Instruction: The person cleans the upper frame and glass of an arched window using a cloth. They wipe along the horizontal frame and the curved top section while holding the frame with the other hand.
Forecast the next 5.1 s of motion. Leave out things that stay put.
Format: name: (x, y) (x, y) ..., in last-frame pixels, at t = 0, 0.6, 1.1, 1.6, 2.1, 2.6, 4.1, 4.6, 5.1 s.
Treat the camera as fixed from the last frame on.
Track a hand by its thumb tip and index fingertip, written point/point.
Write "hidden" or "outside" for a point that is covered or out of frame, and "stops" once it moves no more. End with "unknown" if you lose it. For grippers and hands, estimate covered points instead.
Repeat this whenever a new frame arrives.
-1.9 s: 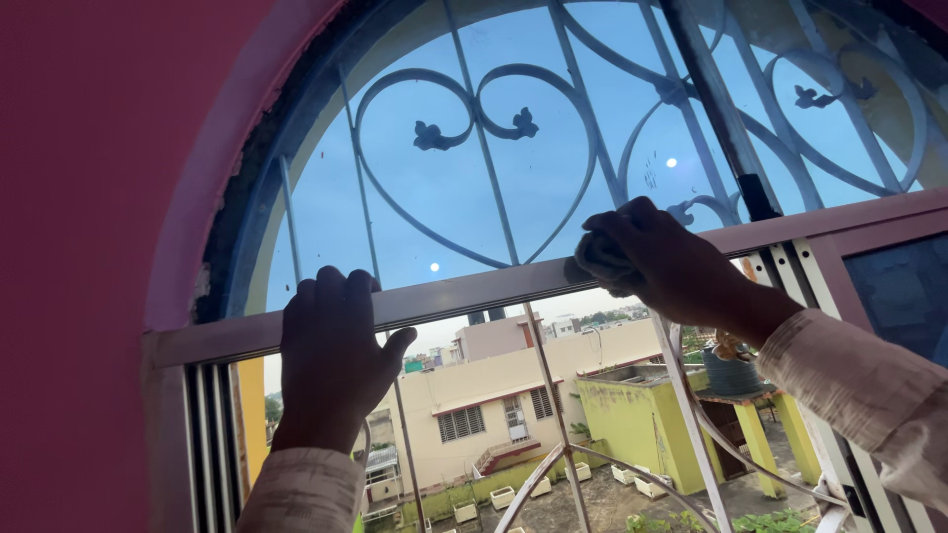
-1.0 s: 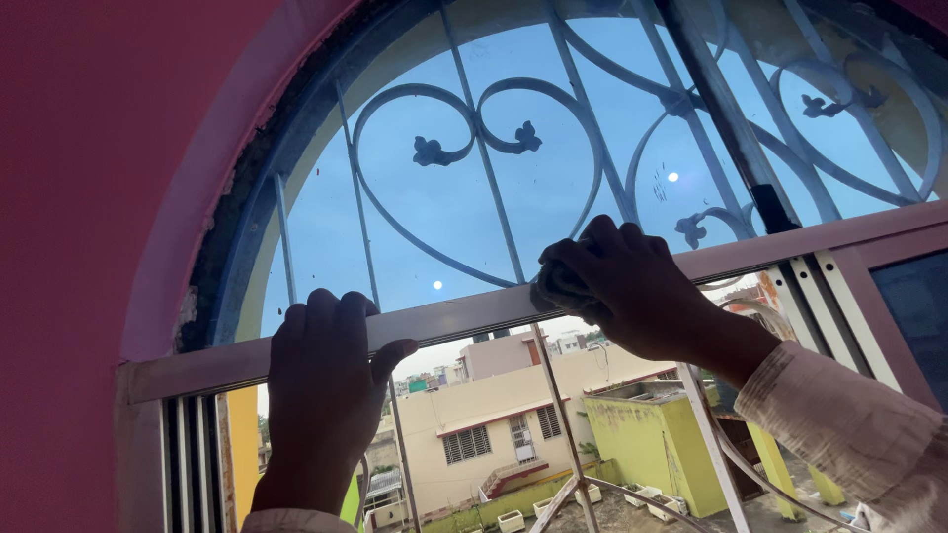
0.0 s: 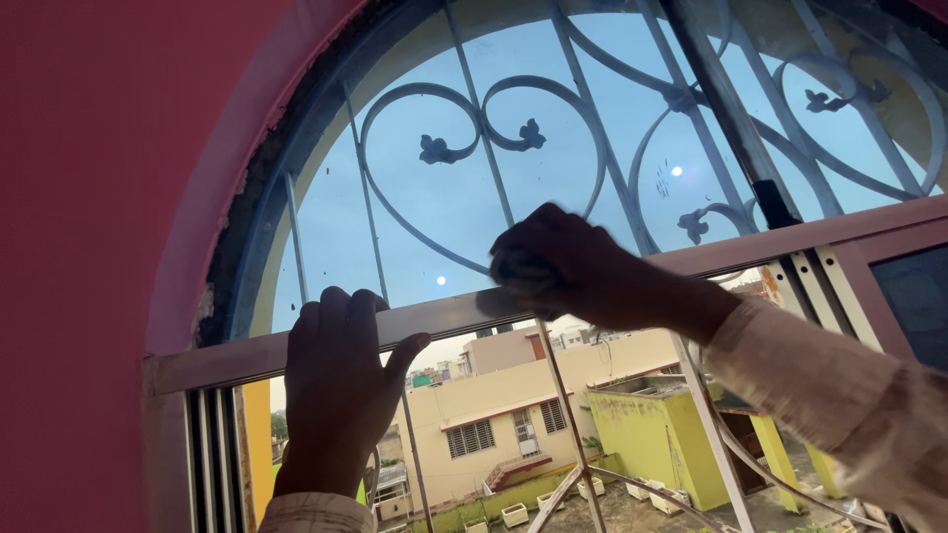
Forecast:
dark grey-green cleaning cloth: (521, 272) (573, 272) (522, 282) (478, 290) (455, 298) (524, 269) (433, 306) (413, 307) (439, 288)
left hand: (431, 344)/(379, 314) (432, 342)/(379, 313) (433, 342)/(375, 318) (432, 337)/(375, 314) (427, 338)/(379, 316) (389, 332)/(363, 316) (346, 333)/(328, 325) (362, 343)/(329, 327) (368, 345)/(328, 330)
right hand: (517, 296)/(496, 265) (581, 307)/(554, 249) (513, 307)/(503, 266) (480, 310)/(460, 270) (464, 319)/(435, 279) (531, 295)/(502, 247) (447, 324)/(416, 286) (423, 325)/(397, 288) (450, 306)/(417, 265)

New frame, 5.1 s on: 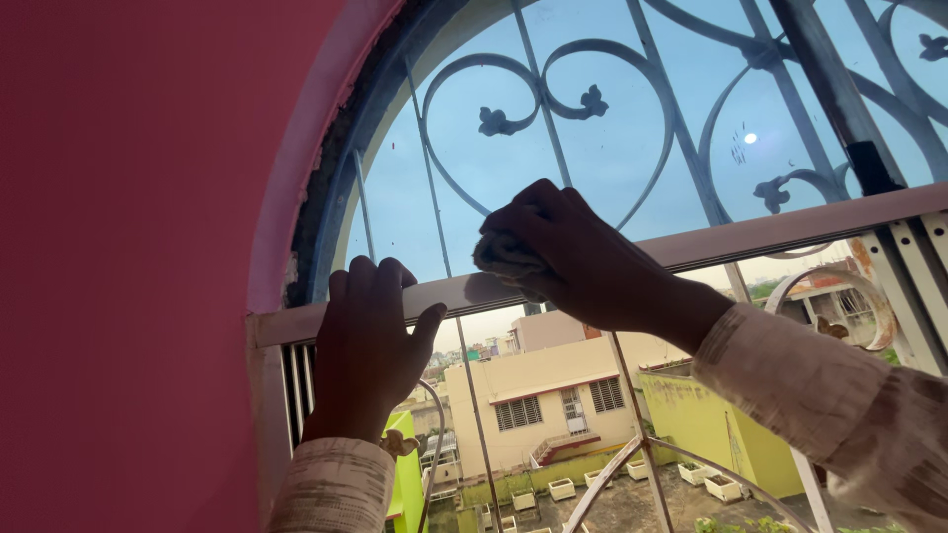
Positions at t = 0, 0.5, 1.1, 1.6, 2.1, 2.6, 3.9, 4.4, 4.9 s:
dark grey-green cleaning cloth: (508, 256) (525, 268) (504, 271) (471, 279) (436, 284) (427, 292) (452, 280) (417, 291) (407, 284)
left hand: (440, 310)/(404, 295) (440, 314)/(402, 293) (405, 315)/(392, 290) (391, 326)/(380, 287) (397, 330)/(381, 291) (394, 332)/(376, 301) (365, 361)/(363, 293) (371, 359)/(366, 292) (372, 352)/(358, 285)
right hand: (519, 274)/(488, 234) (543, 291)/(511, 248) (520, 289)/(495, 246) (488, 299)/(461, 255) (448, 299)/(430, 263) (449, 324)/(410, 268) (471, 302)/(444, 257) (431, 303)/(407, 267) (421, 303)/(402, 265)

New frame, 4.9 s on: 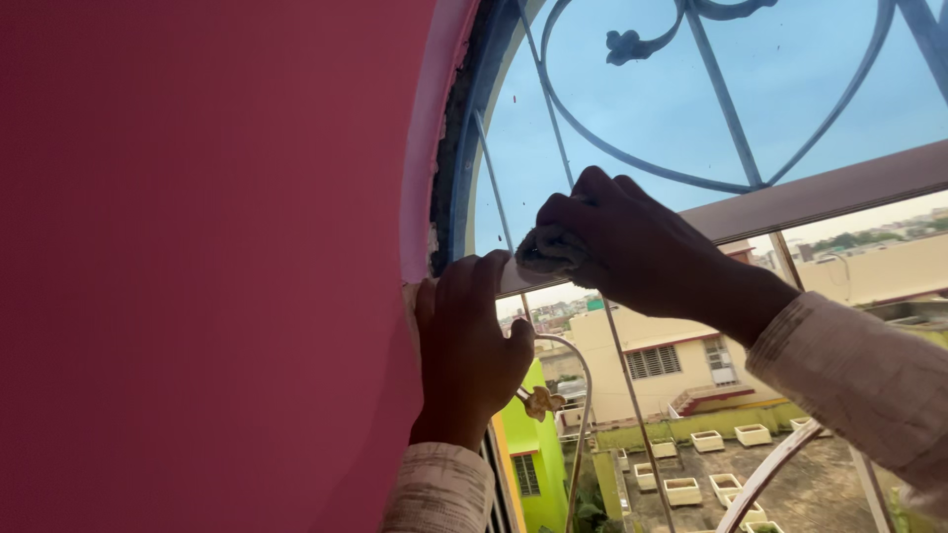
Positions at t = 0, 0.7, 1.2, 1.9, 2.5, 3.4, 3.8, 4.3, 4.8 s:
dark grey-green cleaning cloth: (551, 250) (540, 259) (562, 238) (530, 255) (529, 260) (543, 246) (527, 272) (500, 277) (487, 280)
left hand: (521, 320)/(502, 255) (464, 312)/(460, 269) (444, 341)/(415, 272) (413, 337)/(418, 303) (345, 265)/(345, 272) (374, 323)/(342, 270) (376, 325)/(345, 275) (379, 331)/(342, 268) (400, 359)/(341, 265)
right hand: (567, 268)/(545, 231) (553, 280)/(534, 244) (558, 264)/(550, 212) (534, 281)/(519, 227) (543, 291)/(520, 236) (552, 284)/(536, 258) (533, 287)/(514, 268) (516, 290)/(486, 278) (506, 293)/(481, 270)

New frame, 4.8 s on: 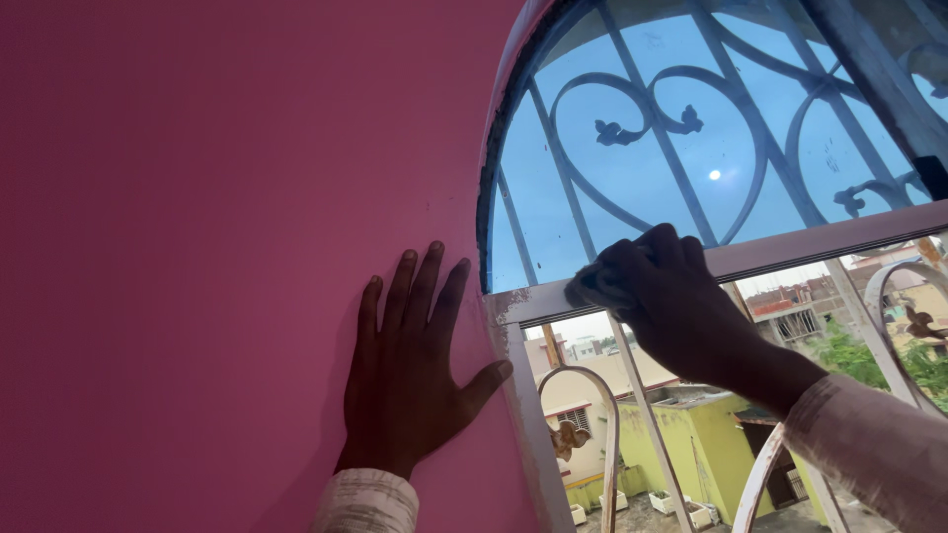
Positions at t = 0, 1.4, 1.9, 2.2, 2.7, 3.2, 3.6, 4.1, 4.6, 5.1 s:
dark grey-green cleaning cloth: (597, 287) (567, 292) (571, 293) (572, 294) (540, 296) (566, 276) (565, 279) (524, 289) (520, 309) (561, 345)
left hand: (509, 369)/(460, 253) (493, 372)/(461, 254) (488, 371)/(460, 261) (490, 373)/(465, 256) (493, 371)/(460, 260) (490, 366)/(460, 255) (497, 366)/(462, 257) (497, 366)/(463, 260) (497, 369)/(458, 262) (499, 353)/(454, 259)
right hand: (617, 300)/(593, 276) (575, 317)/(563, 268) (579, 319)/(568, 268) (577, 321)/(567, 267) (562, 313)/(543, 283) (565, 297)/(561, 256) (559, 293)/(559, 256) (532, 314)/(520, 265) (532, 323)/(512, 287) (573, 358)/(537, 326)

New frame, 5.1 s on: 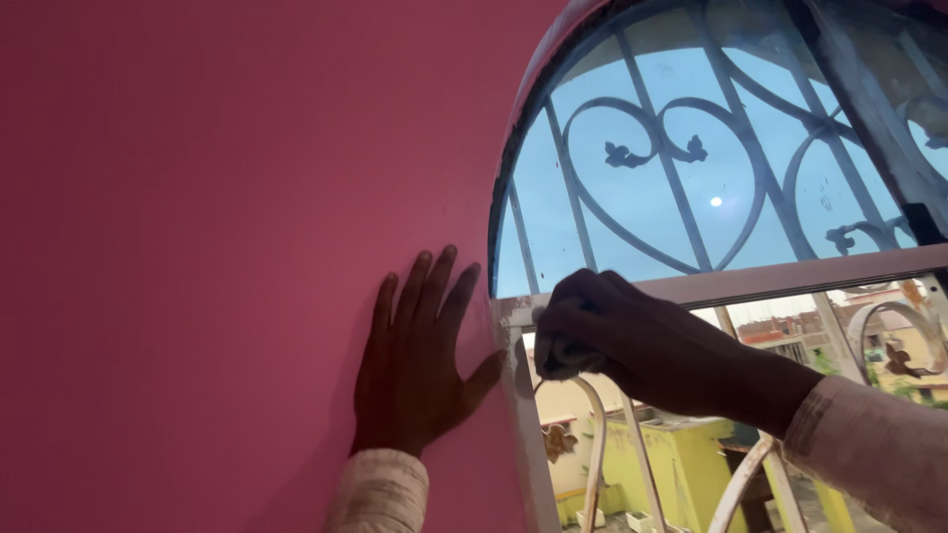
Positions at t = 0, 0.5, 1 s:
dark grey-green cleaning cloth: (563, 352) (524, 311) (517, 305)
right hand: (573, 366)/(542, 333) (525, 322)/(509, 287) (516, 320)/(508, 295)

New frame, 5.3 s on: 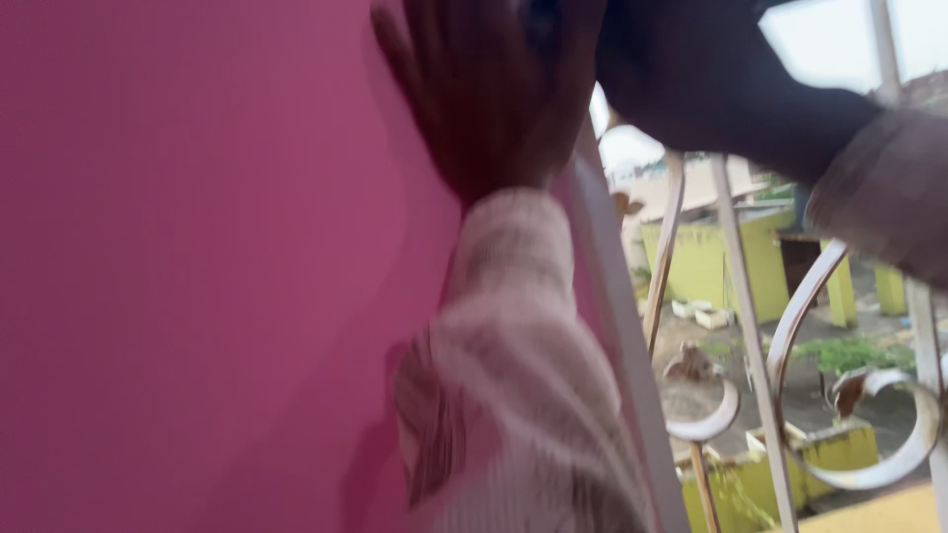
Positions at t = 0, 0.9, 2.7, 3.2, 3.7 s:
dark grey-green cleaning cloth: (545, 18) outside hidden hidden hidden
right hand: (590, 49)/(577, 27) outside unknown

